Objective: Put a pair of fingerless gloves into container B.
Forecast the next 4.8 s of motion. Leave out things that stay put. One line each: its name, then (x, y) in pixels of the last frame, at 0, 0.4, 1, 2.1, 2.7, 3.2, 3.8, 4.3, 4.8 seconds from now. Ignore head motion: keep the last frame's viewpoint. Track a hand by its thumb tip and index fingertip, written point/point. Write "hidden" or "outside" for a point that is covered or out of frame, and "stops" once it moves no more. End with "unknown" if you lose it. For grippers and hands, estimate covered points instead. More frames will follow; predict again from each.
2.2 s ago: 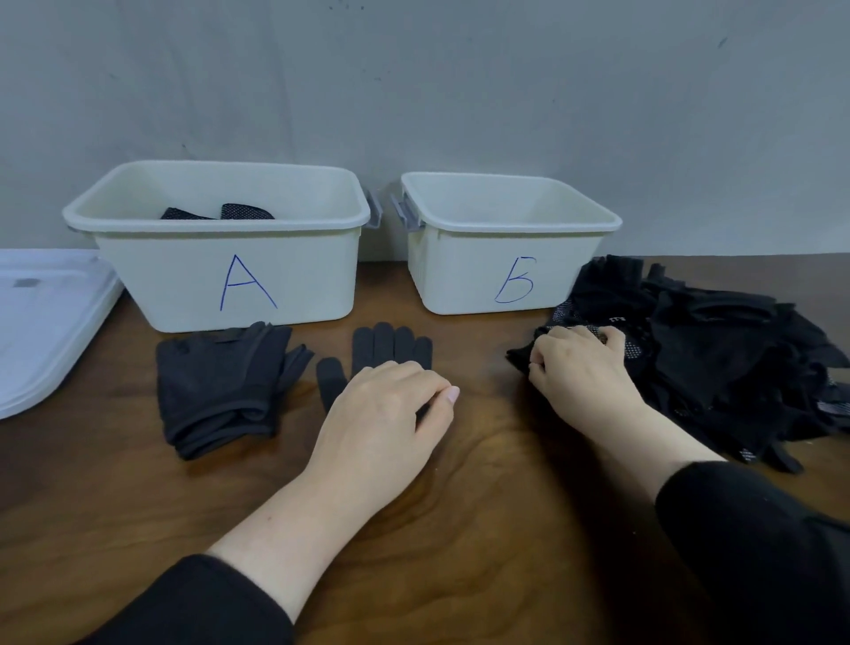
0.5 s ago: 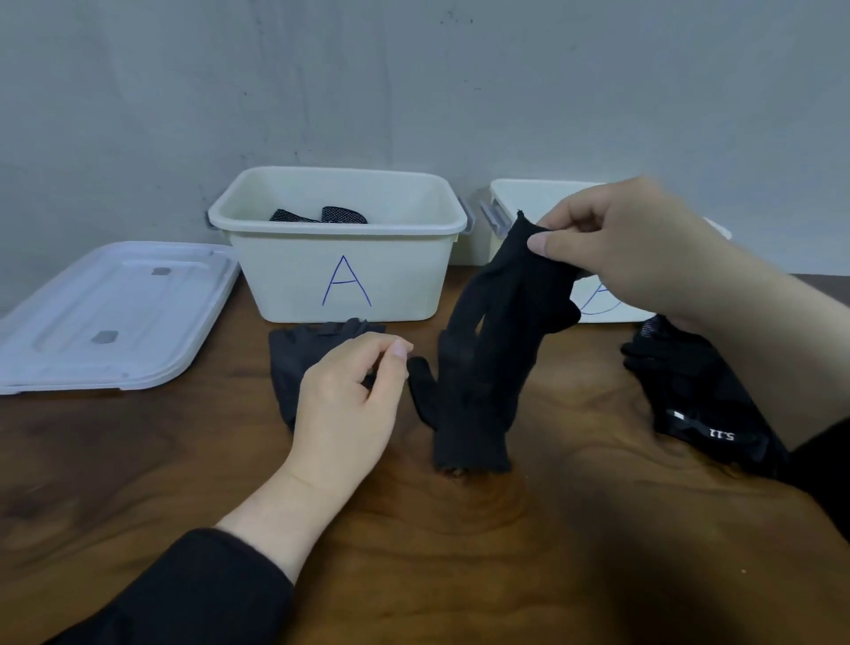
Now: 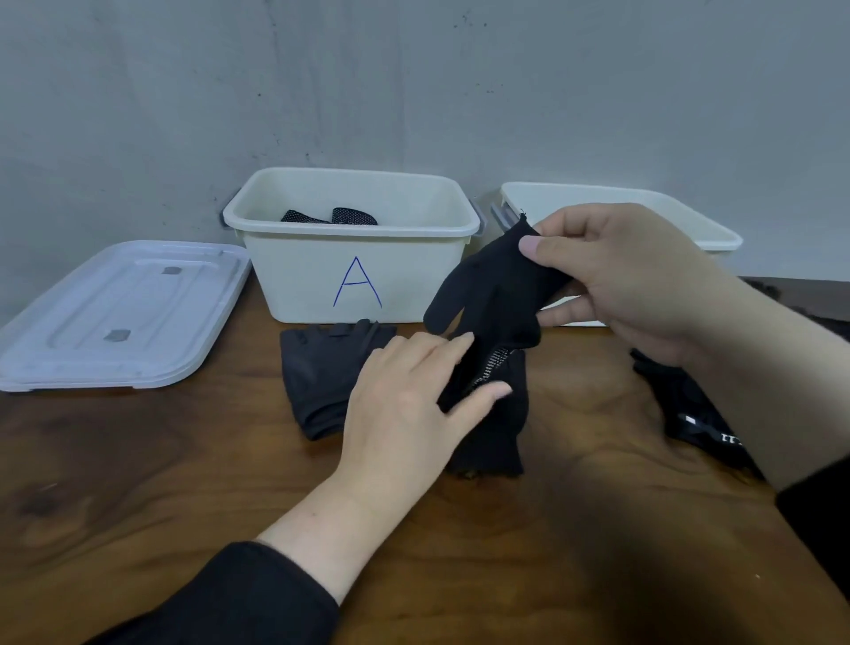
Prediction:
black knit glove with white grip dots: (497, 423) (497, 423) (497, 423) (497, 423) (497, 423) (497, 423) (493, 413) (490, 412) (491, 403)
black knit glove with white grip dots: (494, 303) (513, 299) (520, 251) (491, 393) (489, 402) (489, 402) (491, 405) (488, 405) (488, 397)
left hand: (497, 377)/(462, 341) (513, 394)/(477, 397) (398, 330)/(396, 373) (481, 457)/(483, 433) (474, 450)/(483, 433) (486, 467)/(479, 433) (482, 437)/(476, 440) (455, 420)/(470, 417) (470, 434)/(475, 409)
right hand: (523, 244)/(520, 265) (572, 219)/(552, 242) (539, 200)/(537, 205) (504, 439)/(497, 439) (515, 492)/(495, 452) (506, 470)/(498, 446) (521, 441)/(516, 435) (508, 419)/(503, 403) (508, 431)/(497, 413)

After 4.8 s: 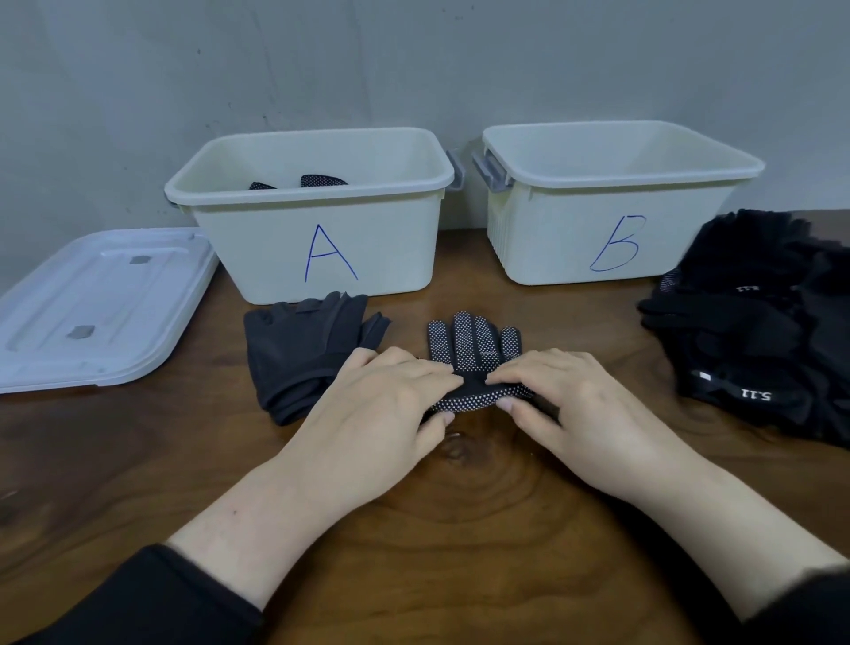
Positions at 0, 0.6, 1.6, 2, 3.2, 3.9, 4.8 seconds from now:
black knit glove with white grip dots: (473, 375) (478, 369) (478, 347) (472, 314) (467, 269) (334, 92) (266, 194)
black knit glove with white grip dots: (473, 368) (478, 366) (477, 347) (471, 314) (466, 268) (332, 90) (265, 194)
left hand: (454, 410)/(461, 382) (422, 354)/(424, 328) (393, 318)/(403, 355) (414, 304)/(430, 310) (343, 217)/(365, 262) (185, 164)/(199, 165) (189, 177)/(206, 171)
right hand: (497, 403)/(484, 385) (499, 342)/(496, 348) (480, 346)/(476, 341) (484, 319)/(476, 308) (468, 247)/(439, 244) (328, 68)/(316, 65) (252, 156)/(257, 157)

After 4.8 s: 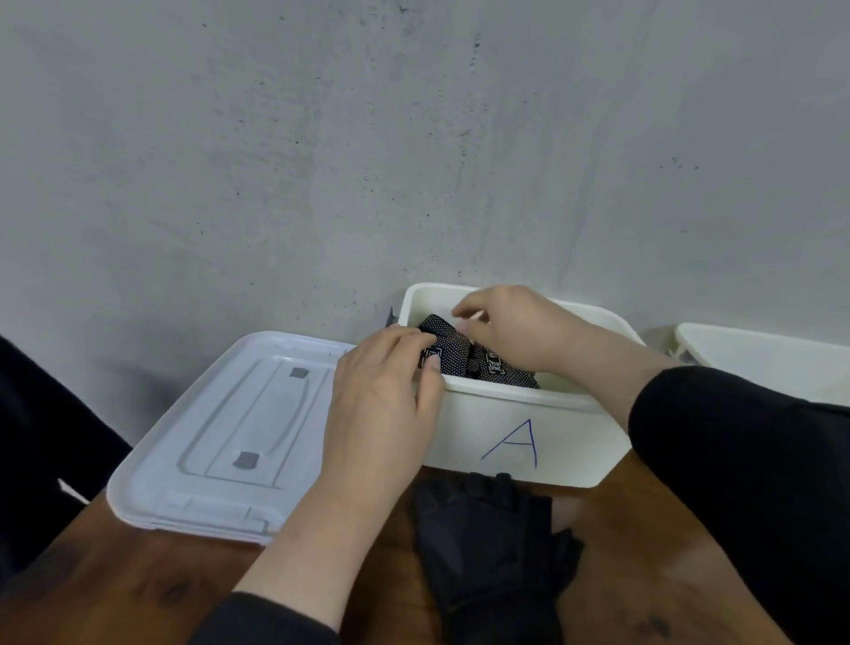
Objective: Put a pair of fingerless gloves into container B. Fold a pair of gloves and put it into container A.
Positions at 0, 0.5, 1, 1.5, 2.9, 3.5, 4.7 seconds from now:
left hand: (428, 358)/(431, 344) (744, 511)/(722, 472) outside outside outside outside (687, 609)/(706, 601)
right hand: (458, 320)/(453, 314) (782, 580)/(776, 611) outside outside outside outside outside

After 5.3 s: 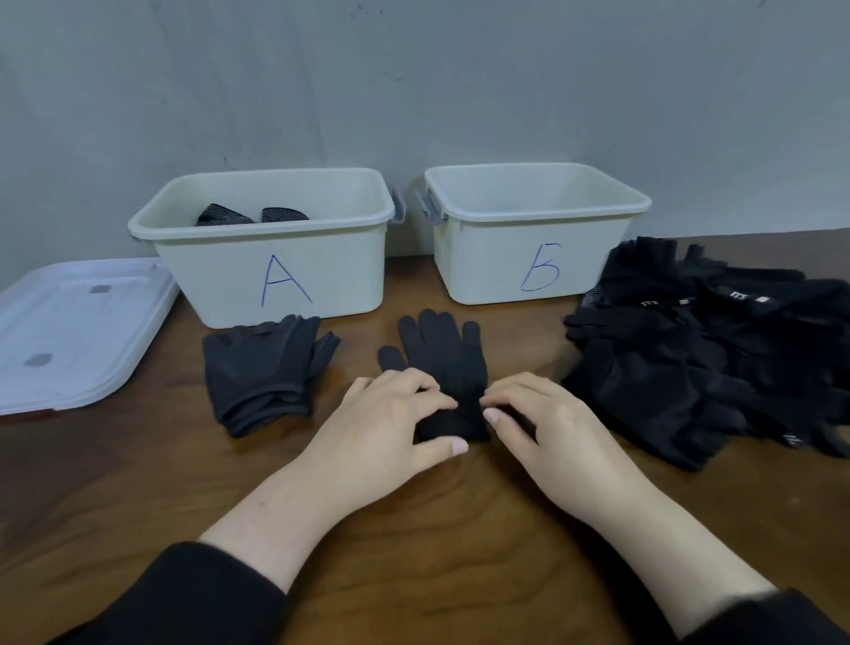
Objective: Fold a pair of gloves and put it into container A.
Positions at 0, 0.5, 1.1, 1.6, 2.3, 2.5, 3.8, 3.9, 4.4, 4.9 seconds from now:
black fingerless glove: (644, 399) (660, 404) (666, 401) (672, 396) (582, 417) (599, 419) (580, 360) (562, 358) (534, 315) (509, 374)
left hand: (464, 429)/(461, 389) (450, 409)/(448, 384) (463, 409)/(465, 362) (462, 407)/(461, 372) (489, 390)/(491, 342) (554, 412)/(558, 357) (494, 329)/(520, 312) (452, 336)/(466, 324) (399, 355)/(411, 345) (427, 368)/(454, 353)
right hand: (489, 411)/(477, 404) (566, 403)/(577, 383) (581, 381)/(580, 389) (586, 384)/(585, 387) (558, 392)/(546, 379) (614, 366)/(596, 361) (557, 369)/(546, 346) (574, 352)/(557, 342) (564, 290)/(545, 289) (516, 432)/(504, 397)

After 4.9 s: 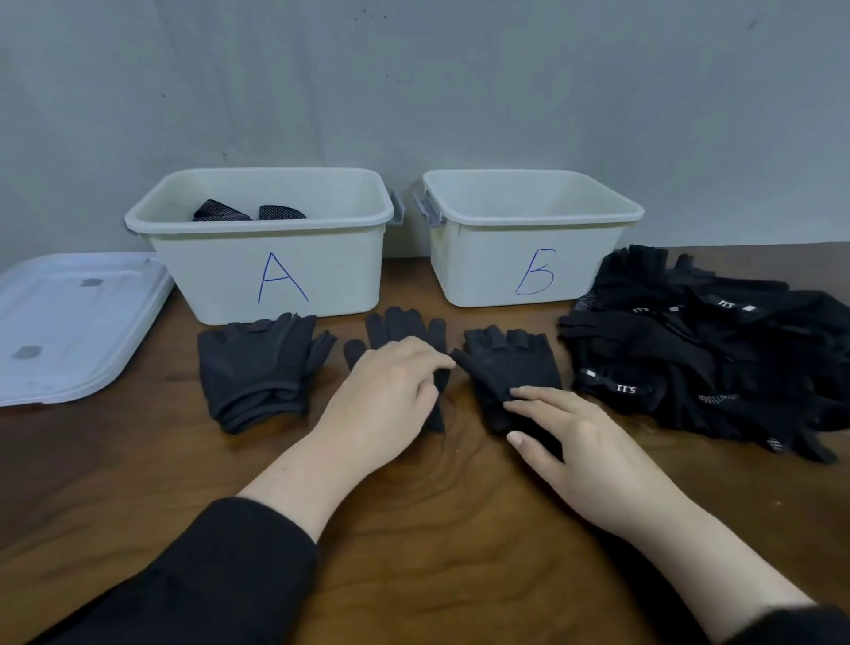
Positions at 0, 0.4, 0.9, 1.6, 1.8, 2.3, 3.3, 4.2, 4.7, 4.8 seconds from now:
black fingerless glove: (509, 375) (511, 378) (511, 378) (511, 378) (511, 378) (511, 378) (511, 378) (506, 326) (530, 250) (570, 193)
black fingerless glove: (260, 366) (260, 366) (260, 354) (407, 300) (515, 313) (531, 272) (520, 366) (504, 334) (528, 269) (569, 211)
left hand: (425, 369)/(452, 354) (431, 373)/(453, 364) (303, 390)/(294, 367) (381, 274)/(416, 280) (431, 291)/(473, 308) (435, 352)/(443, 335) (505, 401)/(510, 376) (456, 308)/(471, 288) (452, 260)/(459, 242) (435, 243)/(447, 218)
right hand: (512, 433)/(500, 398) (503, 388)/(487, 375) (387, 404)/(373, 395) (428, 329)/(422, 287) (546, 303)/(533, 284) (556, 279)/(539, 256) (531, 422)/(520, 386) (546, 289)/(542, 294) (565, 244)/(545, 241) (601, 187)/(577, 188)

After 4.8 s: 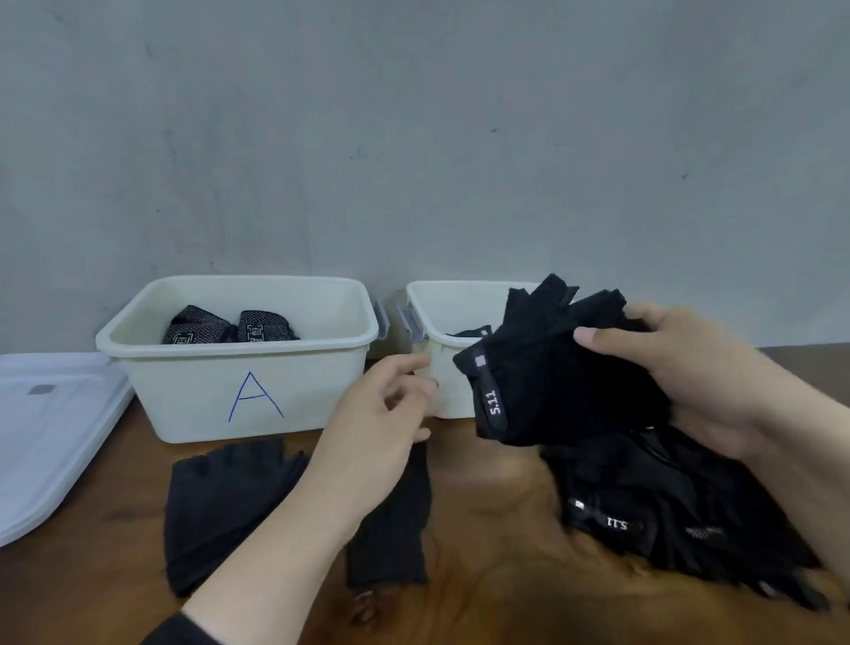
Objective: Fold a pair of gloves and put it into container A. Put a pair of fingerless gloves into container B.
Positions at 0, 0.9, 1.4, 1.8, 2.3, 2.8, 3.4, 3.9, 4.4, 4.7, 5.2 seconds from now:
black fingerless glove: (558, 366) (469, 325) stops
black fingerless glove: (555, 372) (469, 325) stops
black fingerless glove: (611, 516) (611, 516) (611, 516) (611, 516) (605, 516) (629, 481) (564, 454) (514, 506) (508, 501) (518, 523) (518, 523)
left hand: (423, 379)/(435, 354) (420, 345)/(433, 343) (443, 336)/(452, 327) (526, 475)/(543, 465) (534, 513)/(544, 499) (534, 504)/(542, 486) (512, 474)/(483, 446) (453, 476)/(466, 450) (470, 530)/(487, 495) (380, 509)/(376, 494) (278, 549)/(264, 510)
right hand: (580, 339)/(558, 336) (486, 317)/(494, 309) (508, 269)/(498, 274) (544, 520)/(525, 495) (586, 537)/(587, 505) (661, 472)/(644, 460) (612, 466)/(576, 452) (580, 548)/(583, 571) (529, 551)/(514, 535) (472, 554)/(454, 534) (396, 564)/(384, 535)

